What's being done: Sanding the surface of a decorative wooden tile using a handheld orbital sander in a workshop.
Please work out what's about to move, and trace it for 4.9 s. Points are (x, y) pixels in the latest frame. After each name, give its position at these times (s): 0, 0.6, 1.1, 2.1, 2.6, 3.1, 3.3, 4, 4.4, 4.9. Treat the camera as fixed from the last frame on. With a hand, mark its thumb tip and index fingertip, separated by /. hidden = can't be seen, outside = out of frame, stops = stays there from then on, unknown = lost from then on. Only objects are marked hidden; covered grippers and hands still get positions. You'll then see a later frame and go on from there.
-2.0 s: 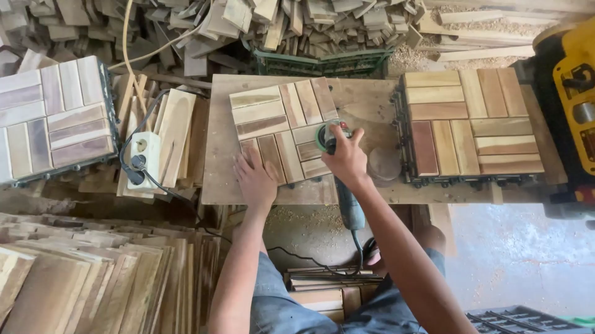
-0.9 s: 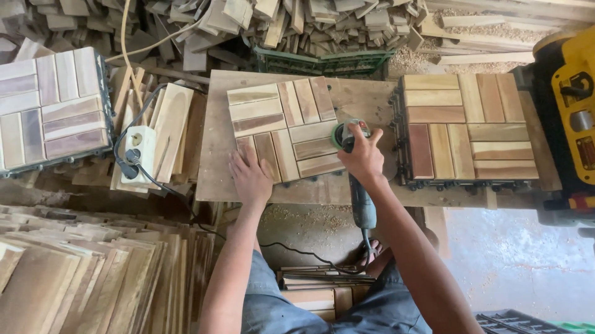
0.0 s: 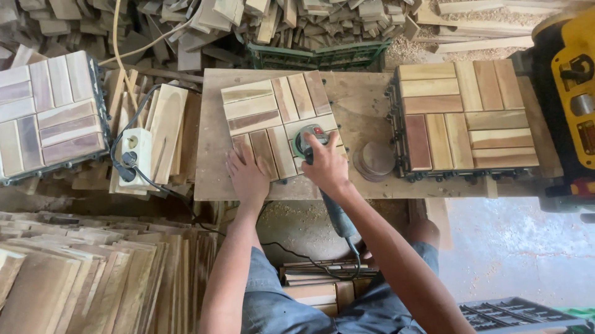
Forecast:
blue-grey corded sander with green disc: (328, 199) (335, 196) (332, 199) (323, 203) (354, 194) (323, 215) (335, 213) (347, 213) (332, 226) (367, 210)
right hand: (307, 165)/(307, 137) (317, 161)/(319, 133) (310, 165)/(312, 136) (300, 170)/(299, 141) (338, 160)/(344, 132) (299, 180)/(298, 150) (313, 178)/(313, 149) (328, 174)/(331, 147) (306, 189)/(305, 159) (351, 174)/(358, 146)

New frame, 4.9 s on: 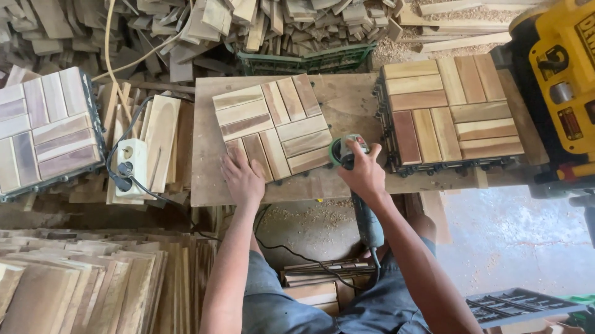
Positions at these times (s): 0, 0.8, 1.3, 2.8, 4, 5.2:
blue-grey corded sander with green disc: (361, 206) (335, 225) (344, 221) (372, 194) (359, 201) (323, 195)
right hand: (343, 171)/(348, 144) (311, 189)/(309, 160) (320, 184)/(321, 156) (351, 160)/(359, 132) (339, 167)/(341, 141) (301, 163)/(300, 136)

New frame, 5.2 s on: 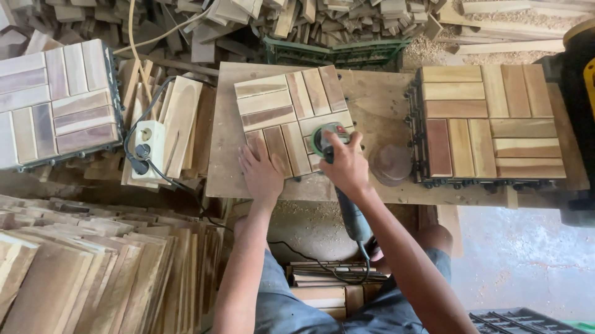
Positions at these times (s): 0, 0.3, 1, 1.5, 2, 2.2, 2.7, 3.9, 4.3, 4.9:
blue-grey corded sander with green disc: (345, 200) (347, 193) (325, 196) (371, 185) (332, 187) (351, 179) (347, 179) (332, 176) (361, 167) (335, 171)
right hand: (325, 164)/(327, 136) (328, 156)/(328, 130) (300, 161)/(299, 132) (357, 148)/(363, 120) (309, 155)/(308, 127) (329, 148)/(330, 119) (327, 143)/(329, 118) (310, 141)/(310, 115) (346, 132)/(351, 105) (315, 136)/(315, 109)

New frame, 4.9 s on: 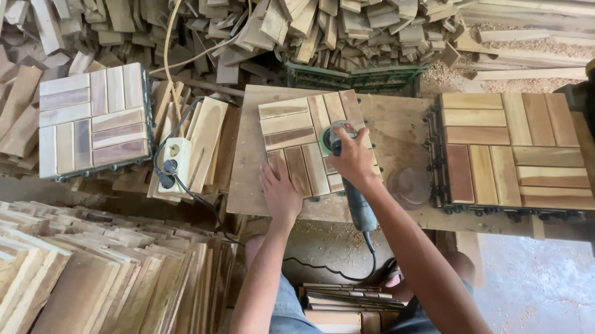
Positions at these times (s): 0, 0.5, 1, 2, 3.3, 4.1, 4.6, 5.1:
blue-grey corded sander with green disc: (352, 193) (382, 186) (341, 202) (339, 205) (353, 200) (341, 205) (379, 195) (350, 202)
right hand: (334, 158)/(334, 131) (369, 152)/(375, 126) (321, 168)/(320, 141) (316, 170)/(314, 143) (333, 165)/(332, 140) (319, 172)/(318, 144) (363, 160)/(367, 133) (330, 168)/(330, 141)

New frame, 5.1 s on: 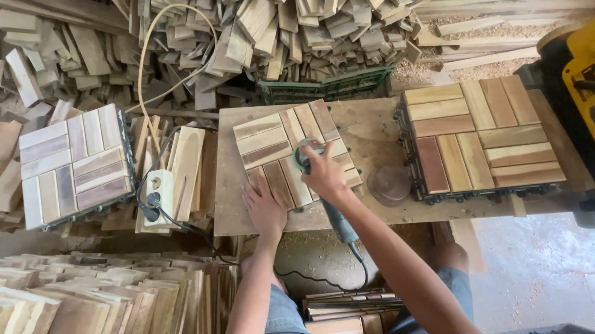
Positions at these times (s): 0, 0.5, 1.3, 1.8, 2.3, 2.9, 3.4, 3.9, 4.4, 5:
blue-grey corded sander with green disc: (331, 209) (352, 198) (329, 203) (361, 186) (323, 207) (359, 192) (328, 209) (364, 191) (335, 209) (362, 198)
right hand: (307, 178)/(303, 152) (331, 167)/(329, 140) (305, 170)/(301, 144) (345, 154)/(347, 129) (296, 176)/(290, 149) (342, 159)/(343, 134) (300, 178)/(296, 152) (345, 159)/(346, 134) (308, 178)/(303, 150) (340, 165)/(341, 139)

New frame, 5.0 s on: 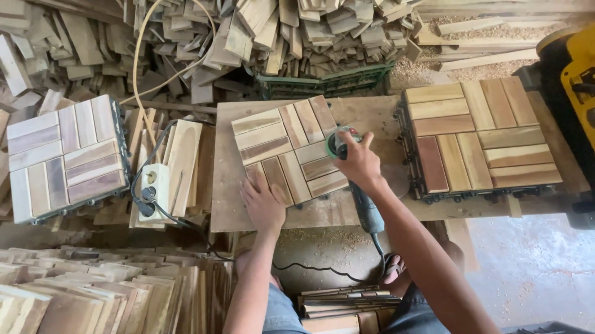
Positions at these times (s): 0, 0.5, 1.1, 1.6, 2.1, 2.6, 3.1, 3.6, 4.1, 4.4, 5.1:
blue-grey corded sander with green disc: (361, 197) (336, 209) (362, 200) (341, 216) (355, 214) (350, 218) (336, 228) (369, 215) (339, 232) (359, 219) (341, 229)
right hand: (339, 163)/(341, 137) (313, 176)/(312, 150) (343, 166)/(345, 142) (318, 181)/(316, 156) (331, 181)/(329, 153) (326, 184)/(325, 156) (309, 196)/(304, 167) (349, 181)/(352, 153) (311, 200)/(307, 172) (338, 186)/(337, 159) (312, 195)/(307, 168)

